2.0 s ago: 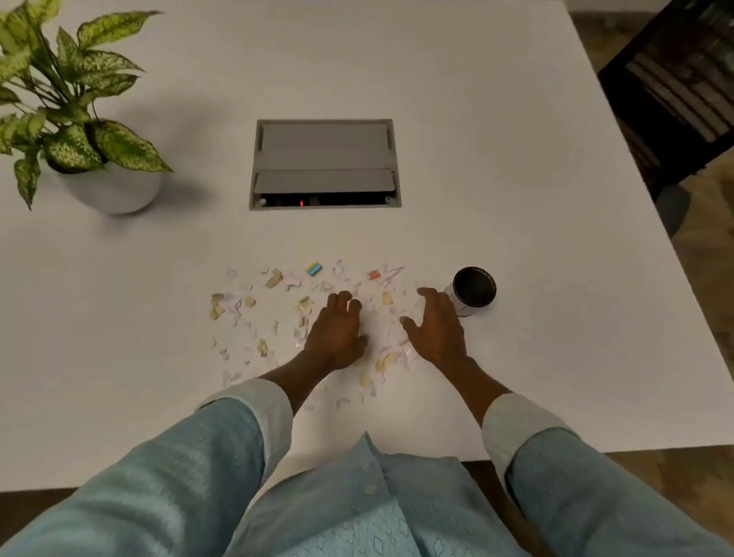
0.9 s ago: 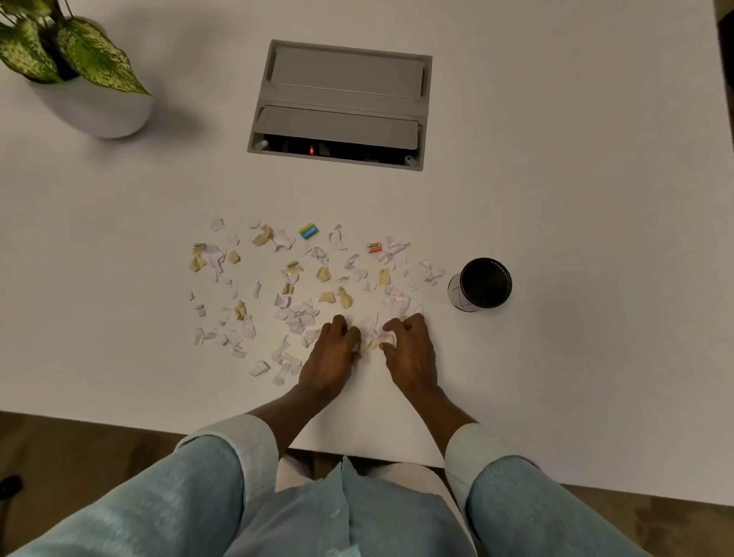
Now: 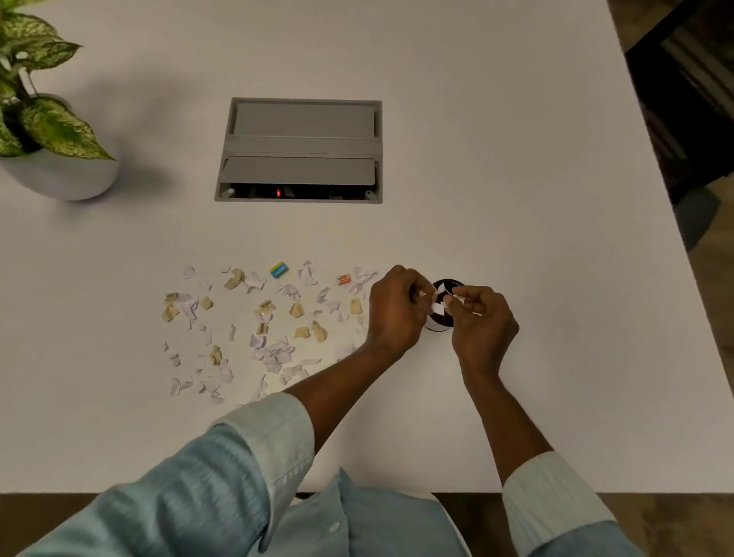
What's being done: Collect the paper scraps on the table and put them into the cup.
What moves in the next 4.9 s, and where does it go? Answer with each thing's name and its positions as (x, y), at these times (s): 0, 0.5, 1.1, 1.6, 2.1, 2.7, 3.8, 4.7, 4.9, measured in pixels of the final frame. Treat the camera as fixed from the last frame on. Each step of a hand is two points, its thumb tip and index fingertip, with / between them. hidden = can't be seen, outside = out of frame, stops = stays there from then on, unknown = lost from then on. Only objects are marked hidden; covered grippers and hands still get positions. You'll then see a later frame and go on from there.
left hand: (425, 296)/(426, 295) (453, 293)/(452, 301) (346, 350)/(316, 318) (333, 353)/(339, 308) (327, 332)/(330, 328) (443, 299)/(442, 291) (337, 308)/(337, 293) (351, 294)/(353, 292) (343, 291)/(343, 288)
right hand: (452, 299)/(460, 296) (473, 303)/(467, 294) (383, 350)/(393, 328) (361, 353)/(372, 321) (382, 335)/(379, 330) (461, 302)/(465, 297) (400, 330)/(396, 319) (384, 342)/(378, 329) (389, 343)/(380, 329)

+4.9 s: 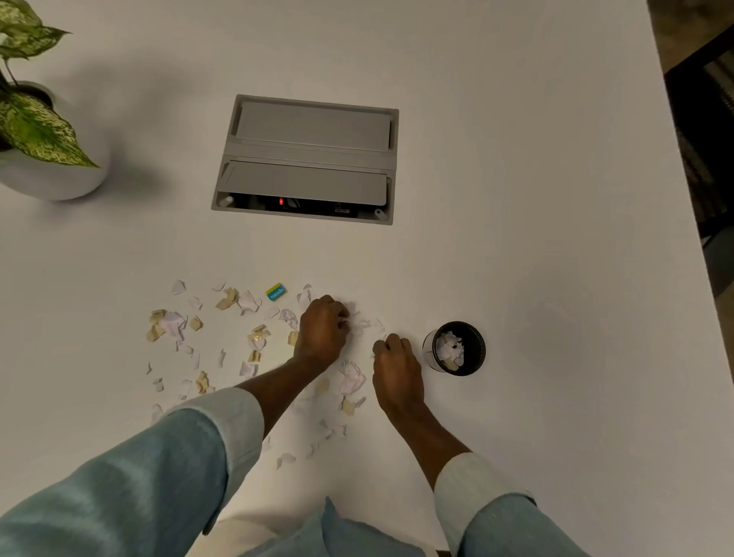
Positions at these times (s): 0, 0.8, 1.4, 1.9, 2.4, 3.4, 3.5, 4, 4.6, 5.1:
paper scraps with a red piece: (346, 318) (463, 335) (457, 354) (454, 352) (451, 350) (451, 350) hidden hidden hidden hidden
bunch of white paper scraps: (349, 379) (349, 379) (349, 379) (349, 379) (349, 379) (355, 339) (378, 336) (472, 346) (462, 350) (453, 347)
left hand: (343, 322)/(344, 318) (458, 340)/(459, 332) (445, 365)/(455, 348) (389, 356)/(361, 332) (370, 393)/(337, 346) (362, 345)/(352, 349) (385, 341)/(374, 346) (463, 354)/(457, 345) (453, 356)/(453, 336) (391, 353)/(375, 299)
right hand: (389, 382)/(380, 368) (483, 353)/(483, 345) (466, 363)/(478, 346) (431, 341)/(423, 332) (361, 340)/(382, 306) (394, 357)/(392, 355) (417, 356)/(417, 355) (483, 352)/(483, 349) (486, 362)/(482, 352) (502, 326)/(499, 320)

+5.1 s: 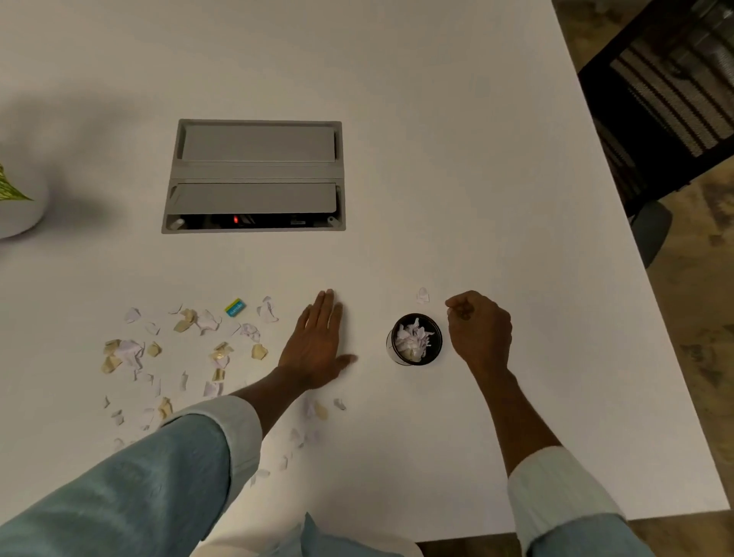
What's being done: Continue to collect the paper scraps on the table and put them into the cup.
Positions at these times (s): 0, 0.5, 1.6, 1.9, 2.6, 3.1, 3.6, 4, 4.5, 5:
small white paper scrap: (423, 295) (426, 291) (405, 340) hidden hidden hidden hidden hidden hidden hidden
white and tan paper scraps: (322, 410) (322, 410) (322, 410) (322, 410) (316, 414) (328, 413) (425, 340) (420, 339) (413, 338) (413, 338)
left hand: (355, 353)/(334, 303) (362, 375)/(340, 310) (348, 363)/(335, 312) (312, 398)/(304, 352) (261, 468)/(265, 430) (256, 431)/(264, 428) (395, 345)/(392, 345) (414, 349)/(423, 342) (261, 416)/(246, 389) (248, 479)/(223, 405)
right hand: (454, 313)/(449, 307) (425, 303)/(425, 287) (408, 339)/(407, 339) (346, 378)/(342, 379) (307, 443)/(302, 409) (326, 419)/(319, 419) (423, 352)/(426, 343) (455, 347)/(445, 332) (346, 385)/(343, 371) (328, 389)/(320, 362)

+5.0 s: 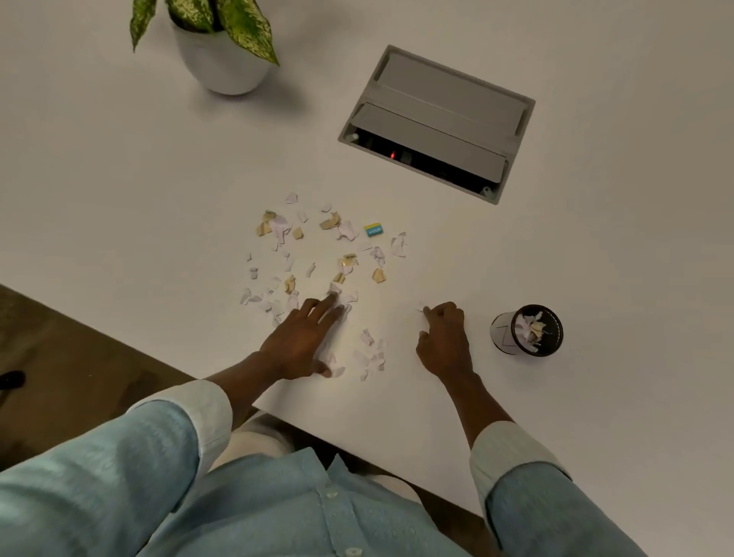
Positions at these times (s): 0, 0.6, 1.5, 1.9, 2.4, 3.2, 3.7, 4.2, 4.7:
bunch of white paper scraps: (337, 310) (336, 338) (407, 317) (512, 321) (541, 329) (533, 330) stops
bunch of white paper scraps: (369, 354) (370, 355) (449, 337) (534, 331) (549, 337) hidden hidden hidden hidden
bunch of white paper scraps: hidden hidden hidden hidden hidden (307, 352) (307, 352) (311, 334) (333, 341)
left hand: (336, 370)/(339, 302) (330, 342)/(333, 337) (398, 320)/(397, 320) (508, 328)/(507, 323) (526, 324)/(533, 323) (378, 335)/(383, 331) (299, 365)/(270, 320) (315, 346)/(308, 307) (302, 344)/(309, 342)
right hand: (427, 334)/(428, 309) (364, 379)/(367, 336) (445, 340)/(453, 338) (533, 339)/(545, 339) (571, 353)/(563, 337) (454, 338)/(452, 330) (344, 381)/(371, 326) (324, 354)/(332, 317) (344, 344)/(343, 343)

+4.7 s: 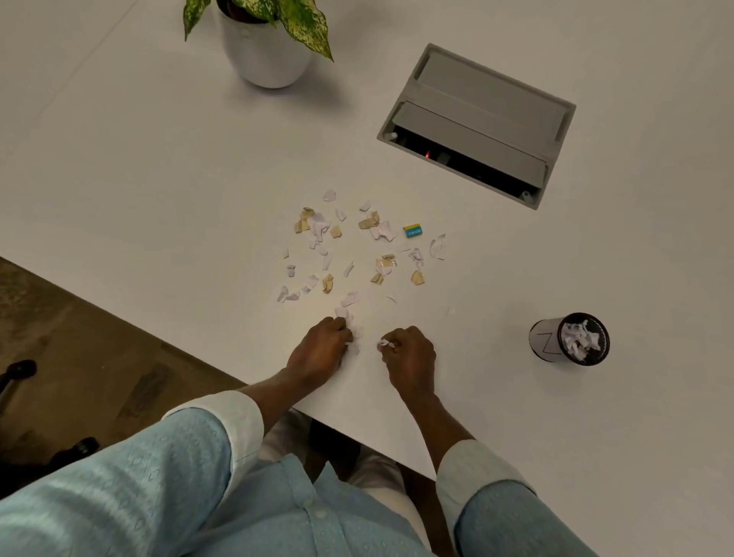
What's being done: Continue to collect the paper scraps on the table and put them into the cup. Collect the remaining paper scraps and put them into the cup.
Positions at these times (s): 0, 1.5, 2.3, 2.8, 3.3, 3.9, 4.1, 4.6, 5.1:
bunch of white paper scraps: (382, 343) (608, 340) (591, 333) (592, 337) (587, 338) (580, 333) (578, 332) (576, 338) (576, 338)
left hand: (341, 345)/(347, 343) (575, 342)/(585, 328) (549, 319)/(553, 320) (564, 325)/(554, 330) (560, 325)/(555, 330) (562, 324)/(553, 328) (559, 322)/(553, 327) (528, 322)/(511, 337) (334, 300)/(327, 313)
right hand: (383, 346)/(382, 345) (615, 357)/(612, 340) (564, 366)/(581, 333) (563, 353)/(577, 345) (581, 349)/(586, 347) (572, 354)/(570, 343) (564, 347)/(562, 342) (554, 345)/(554, 338) (392, 365)/(417, 341)

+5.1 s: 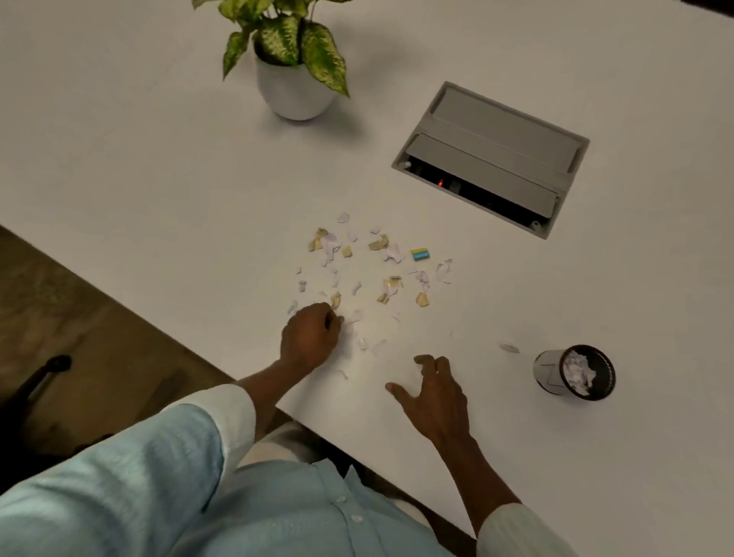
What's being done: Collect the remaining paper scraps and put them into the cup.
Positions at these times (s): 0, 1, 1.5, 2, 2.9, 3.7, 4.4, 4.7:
tan and white paper scraps: (336, 300) (338, 312) (339, 318) (437, 319) (600, 357) hidden hidden hidden
bunch of white paper scraps: (365, 340) (344, 327) (364, 331) (470, 347) (605, 380) (576, 368) (579, 364) (582, 371)
left hand: (338, 316)/(330, 328) (330, 314)/(337, 291) (322, 317)/(328, 318) (422, 318)/(425, 318) (588, 368)/(592, 362) (564, 357)/(552, 357) (522, 349)/(503, 359) (430, 338)/(418, 350)
right hand: (389, 383)/(416, 361) (340, 334)/(347, 316) (363, 338)/(369, 338) (460, 353)/(472, 354) (603, 385)/(616, 386) (592, 397)/(601, 376) (571, 396)/(576, 372) (483, 372)/(490, 351)

